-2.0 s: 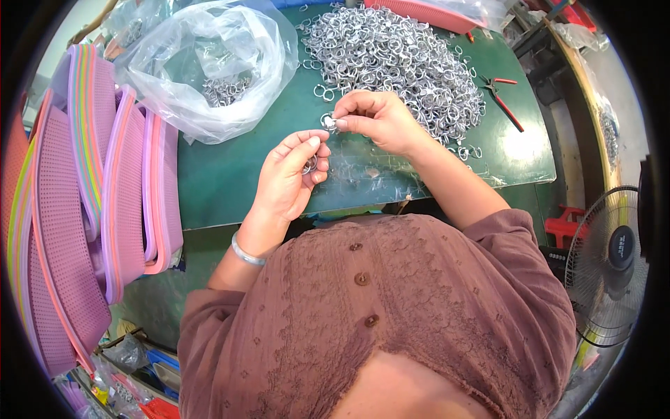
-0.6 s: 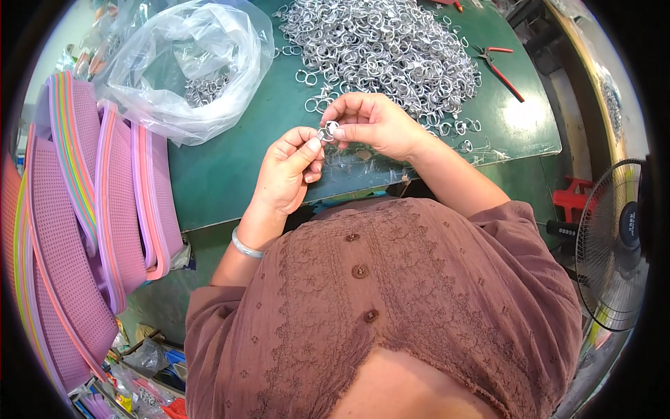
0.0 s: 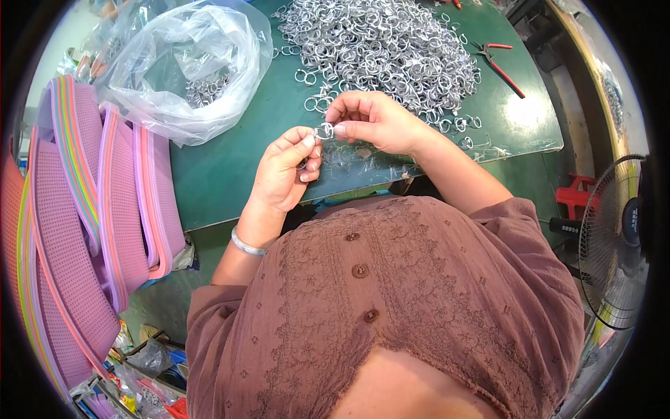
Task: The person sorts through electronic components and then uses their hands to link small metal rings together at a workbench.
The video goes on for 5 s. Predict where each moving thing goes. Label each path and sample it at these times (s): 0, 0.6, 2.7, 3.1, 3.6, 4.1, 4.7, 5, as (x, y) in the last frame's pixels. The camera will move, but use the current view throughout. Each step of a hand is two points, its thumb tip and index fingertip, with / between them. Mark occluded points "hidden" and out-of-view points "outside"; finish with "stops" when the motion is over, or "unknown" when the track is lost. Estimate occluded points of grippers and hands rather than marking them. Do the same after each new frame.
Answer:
small bunch of silver rings: (303, 163) (304, 158) (320, 130) (326, 129) (321, 125) hidden hidden hidden
silver metal ring: (325, 131) (322, 128) (350, 117) (351, 116) (350, 113) (351, 104) hidden hidden
left hand: (310, 136)/(314, 137) (310, 131)/(314, 132) (341, 118)/(338, 112) (346, 124)/(341, 121) (343, 118)/(342, 119) (338, 114)/(338, 115) (312, 117)/(312, 115) (312, 128)/(315, 126)
right hand: (341, 133)/(330, 123) (340, 127)/(322, 115) (360, 115)/(349, 99) (363, 113)/(353, 99) (360, 110)/(351, 97) (356, 101)/(348, 94) (360, 106)/(350, 98) (352, 114)/(344, 105)

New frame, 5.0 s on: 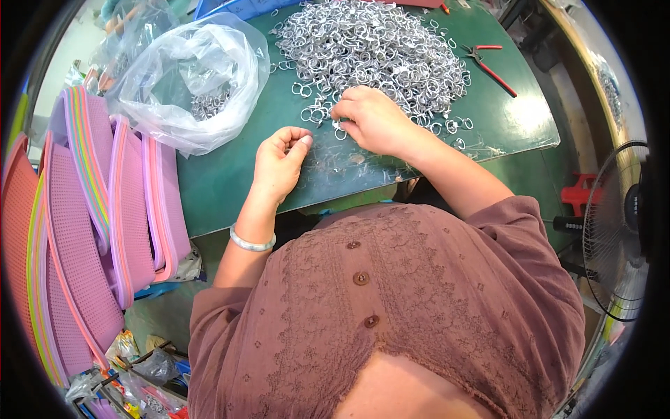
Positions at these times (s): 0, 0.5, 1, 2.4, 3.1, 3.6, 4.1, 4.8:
small bunch of silver rings: hidden hidden hidden (307, 166) (300, 164) (294, 164) (320, 127) (182, 96)
silver metal ring: hidden (327, 124) (321, 125) (322, 127) (307, 133) hidden hidden hidden
left hand: (309, 138)/(311, 136) (311, 142)/(313, 138) (313, 136)/(318, 128) (309, 131)/(321, 132) (304, 135)/(319, 134) (287, 144)/(308, 137) (323, 102)/(336, 102) (176, 74)/(179, 67)
right hand: (346, 123)/(338, 115) (339, 118)/(335, 114) (328, 120)/(325, 124) (335, 122)/(330, 126) (346, 127)/(338, 128) (388, 145)/(381, 143) (468, 224)/(464, 225) (468, 204)/(469, 195)

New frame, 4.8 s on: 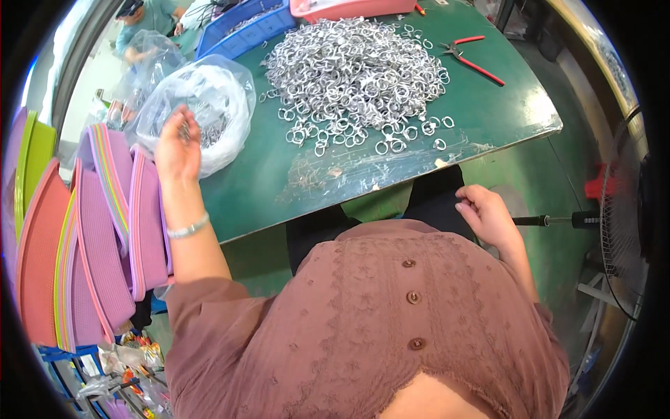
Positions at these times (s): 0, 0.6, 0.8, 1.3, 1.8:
silver metal ring: hidden (300, 137) (297, 136) (270, 167) (274, 160)
left hand: (177, 114)/(180, 107) (298, 142)/(295, 136) (293, 139)/(290, 138) (263, 167)/(264, 168) (266, 161)/(271, 163)
right hand: (461, 207)/(462, 198) (356, 154)/(356, 147) (363, 143)/(359, 138) (342, 155)/(340, 147) (280, 159)/(281, 164)

